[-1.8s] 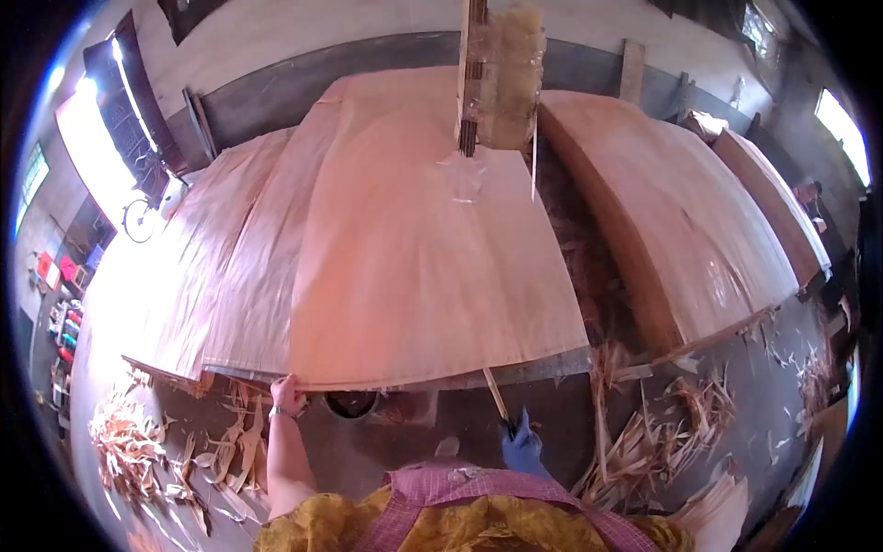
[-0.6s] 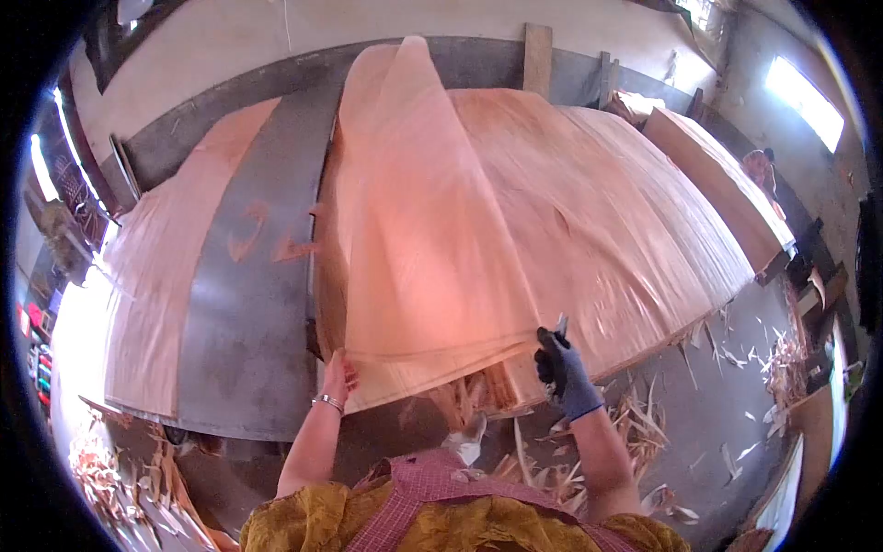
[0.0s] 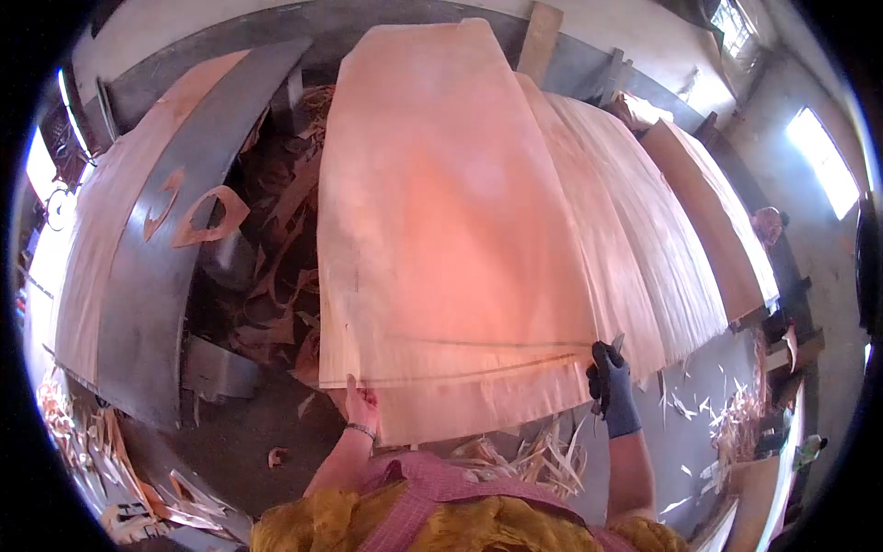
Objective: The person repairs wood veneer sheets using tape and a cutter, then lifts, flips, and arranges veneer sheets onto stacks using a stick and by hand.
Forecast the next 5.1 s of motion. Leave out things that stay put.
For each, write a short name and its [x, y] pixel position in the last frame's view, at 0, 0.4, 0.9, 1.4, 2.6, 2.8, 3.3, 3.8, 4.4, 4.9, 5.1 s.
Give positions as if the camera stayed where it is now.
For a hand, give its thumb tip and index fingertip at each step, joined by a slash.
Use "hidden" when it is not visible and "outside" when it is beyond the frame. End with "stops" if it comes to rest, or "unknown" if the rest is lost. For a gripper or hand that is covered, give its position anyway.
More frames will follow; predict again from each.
large patched veneer sheet: [441, 207] [552, 236] [554, 249] [552, 259] [522, 315] [517, 321] [520, 325] [522, 314] [520, 286] [529, 327] [526, 328]
long thin bamboo stick: hidden hidden hidden hidden hidden hidden hidden hidden [588, 311] [591, 329] [589, 333]
small metal cutter: [615, 345] [656, 350] [640, 359] [625, 370] [616, 376] [615, 383] [613, 387] [608, 389] [602, 392] hidden hidden
left hand: [351, 377]/[359, 382] [436, 390]/[442, 396] [447, 399]/[450, 405] [458, 405]/[459, 409] [439, 415]/[438, 421] [433, 420]/[432, 424] [435, 427]/[434, 429] [432, 419]/[433, 421] [430, 428]/[432, 431] stops
right hand: [599, 346]/[595, 350] [646, 350]/[643, 356] [631, 360]/[627, 363] [617, 371]/[613, 375] [608, 375]/[605, 376] [606, 383]/[604, 381] [604, 390]/[604, 385] [597, 391]/[596, 388] stops

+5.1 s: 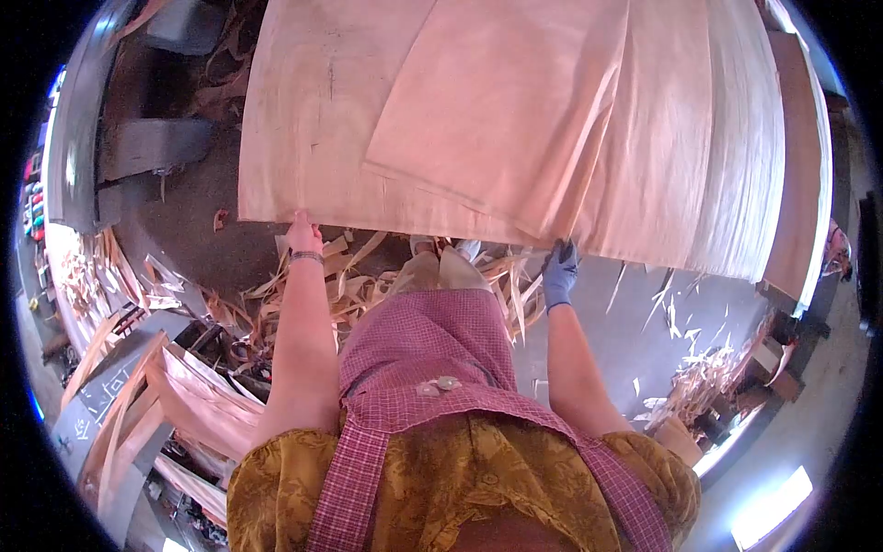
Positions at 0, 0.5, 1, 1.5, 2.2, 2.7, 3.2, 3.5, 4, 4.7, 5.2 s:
large patched veneer sheet: [448, 83] [459, 65] [517, 3] [587, 50] [651, 57] outside stops
long thin bamboo stick: [596, 152] [556, 267] [592, 268] [624, 269] [698, 226] [741, 197] [767, 188] [780, 155] [803, 129] [757, 0] outside
small metal cutter: hidden hidden hidden hidden hidden hidden [728, 275] [747, 243] [769, 225] [740, 148] [352, 50]
left hand: [298, 207]/[304, 213] [314, 218]/[308, 217] [432, 228]/[433, 197] [429, 234]/[444, 201] [484, 287]/[482, 256] [472, 324]/[466, 301] [489, 339]/[480, 311] [465, 351]/[453, 327] [408, 365]/[398, 350] [273, 344]/[269, 334] [255, 367]/[257, 362]
right hand: [557, 242]/[562, 240] [541, 292]/[554, 277] [541, 254]/[545, 253] [617, 290]/[617, 292] [679, 286]/[677, 289] [710, 297]/[705, 296] [731, 274]/[722, 276] [748, 241]/[737, 249] [764, 221]/[753, 232] [722, 129]/[709, 154] [334, 45]/[335, 64]

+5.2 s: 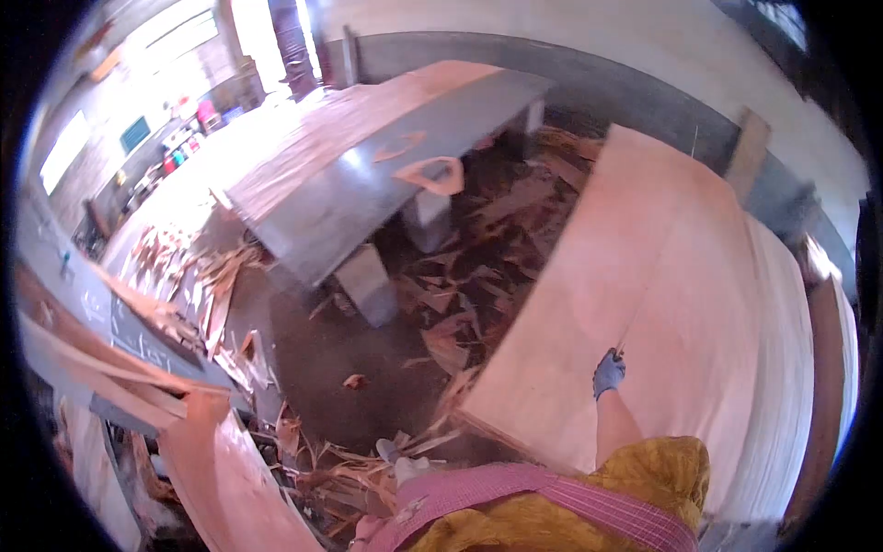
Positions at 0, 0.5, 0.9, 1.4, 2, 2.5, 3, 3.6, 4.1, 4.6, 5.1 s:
large veneer sheet with a hole: [331, 131] [331, 131] [331, 131] [331, 131] [322, 161] [321, 164] [314, 155] [307, 152] [292, 151] [301, 146] [314, 161]
long thin bamboo stick: [651, 269] [379, 167] [289, 177] [246, 174] [250, 142] hidden hidden hidden hidden hidden hidden
small metal cutter: [618, 355] [393, 265] [275, 238] [247, 199] [250, 182] [236, 160] [227, 150] [227, 167] [212, 138] [226, 133] [246, 164]
left hand: [384, 507]/[380, 504] [265, 414]/[267, 415] [232, 260]/[237, 261] [220, 211]/[219, 218] [219, 184]/[217, 190] [224, 189]/[225, 191] [220, 184]/[227, 185] [226, 182]/[224, 184] [213, 172]/[219, 174] [212, 177]/[218, 178] [206, 194]/[212, 196]
right hand: [612, 348]/[605, 357] [384, 265]/[383, 274] [269, 235]/[269, 242] [242, 201]/[259, 193] [244, 183]/[255, 181] [231, 162]/[239, 158] [222, 153]/[230, 148] [225, 167]/[230, 167] [210, 142]/[212, 145] [226, 135]/[229, 140] [262, 202]/[264, 209]

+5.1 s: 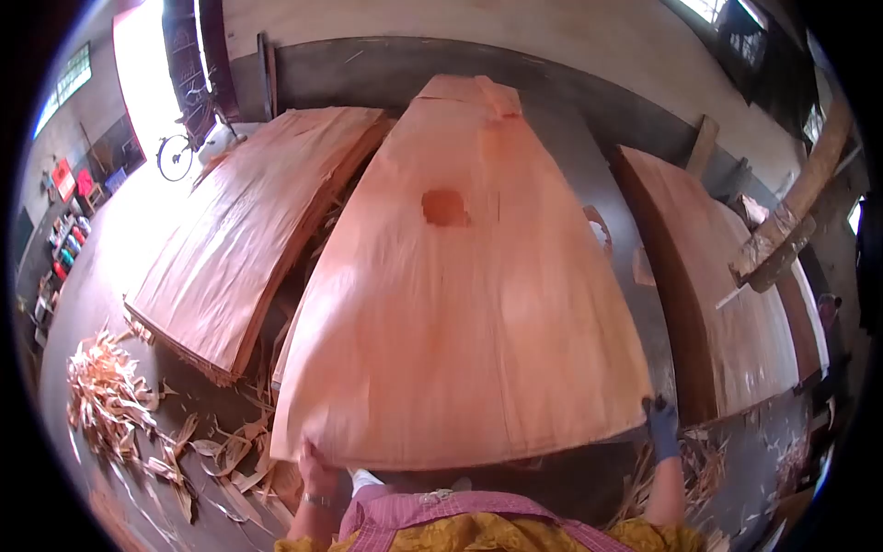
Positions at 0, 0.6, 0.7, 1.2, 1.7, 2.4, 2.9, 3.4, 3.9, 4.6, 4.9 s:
large veneer sheet with a hole: [462, 269] [489, 238] [479, 227] [479, 235] [456, 265] [473, 256] [518, 253] [552, 261] [557, 262] [544, 262] [542, 260]
long thin bamboo stick: hidden hidden hidden hidden hidden hidden hidden [644, 322] [663, 315] [669, 308] [681, 305]
small metal cutter: [593, 365] [606, 391] [600, 403] [605, 394] [605, 398] [615, 411] [613, 422] [645, 421] [672, 419] [678, 396] [695, 391]
left hand: [301, 435]/[313, 429] [320, 361]/[325, 369] [323, 365]/[328, 370] [332, 360]/[337, 365] [306, 358]/[310, 364] [336, 368]/[341, 384] [383, 382]/[383, 389] stops
right hand: [644, 402]/[658, 406] [596, 389]/[600, 400] [590, 399]/[600, 405] [598, 390]/[604, 396] [595, 394]/[598, 401] [606, 408]/[613, 414] [606, 421]/[611, 424] [657, 434]/[660, 438] [666, 416]/[664, 420] [672, 393]/[675, 401] [689, 389]/[693, 394]

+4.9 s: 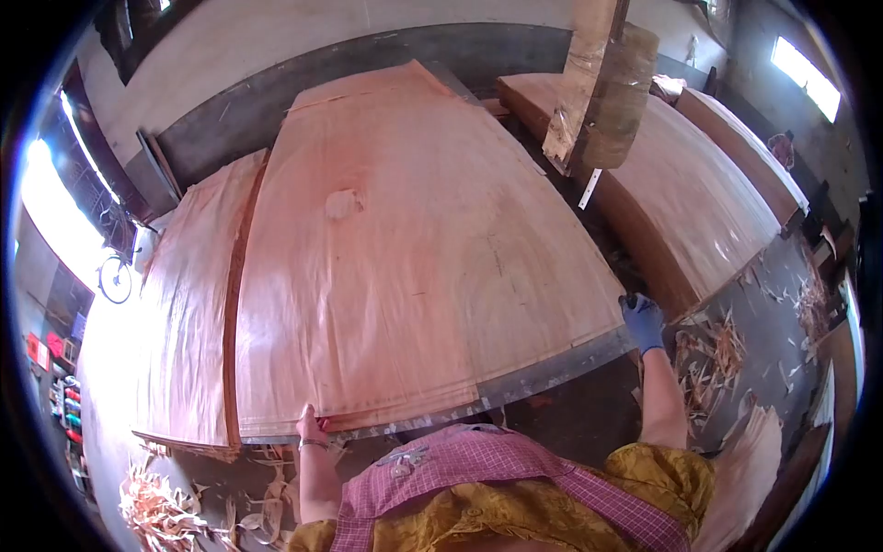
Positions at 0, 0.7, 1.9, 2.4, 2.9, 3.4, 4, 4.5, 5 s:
long thin bamboo stick: [573, 214] [531, 194] [538, 196] [544, 191] [537, 179] [550, 160] [546, 165] [560, 146] [664, 203]
small metal cutter: [632, 299] [593, 271] [590, 266] [591, 255] [583, 239] [601, 210] [587, 218] [608, 228] [694, 280]
left hand: [309, 403]/[313, 408] [309, 403]/[312, 407] [312, 405]/[311, 413] [461, 340]/[446, 323] [499, 339]/[471, 314] [491, 343]/[465, 314] [492, 342]/[466, 313] [488, 345]/[460, 316] [507, 320]/[485, 300]
right hand: [622, 301]/[632, 304] [585, 273]/[595, 278] [583, 264]/[592, 271] [586, 252]/[593, 260] [580, 236]/[582, 242] [594, 210]/[598, 213] [585, 218]/[588, 221] [605, 225]/[607, 231] [690, 278]/[694, 281]

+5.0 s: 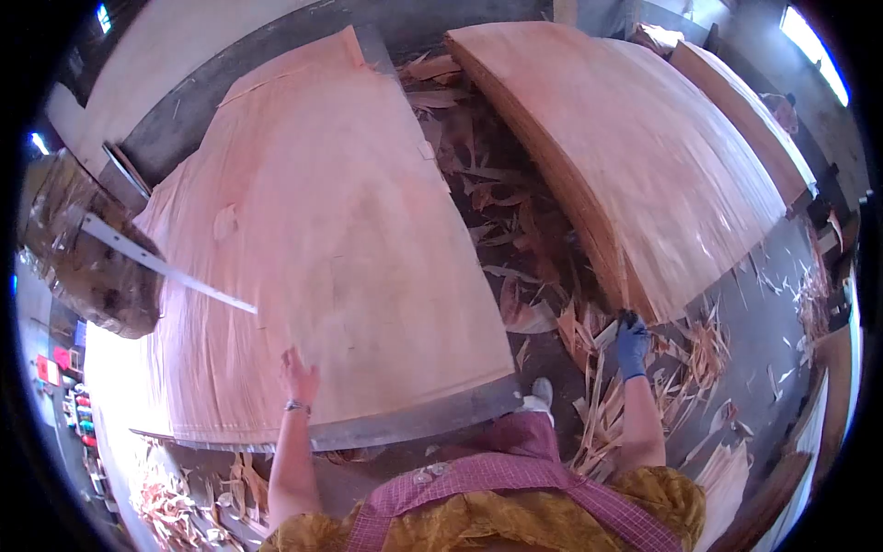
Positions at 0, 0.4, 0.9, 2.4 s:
long thin bamboo stick: [604, 193] [649, 171] [620, 115] [620, 115]
small metal cutter: [631, 317] [690, 263] [567, 212] [403, 49]
left hand: [327, 368]/[303, 346] [452, 326]/[425, 307] [478, 171]/[469, 185] [364, 46]/[356, 46]
right hand: [623, 317]/[631, 317] [682, 264]/[687, 261] [573, 213]/[568, 207] [401, 49]/[399, 50]

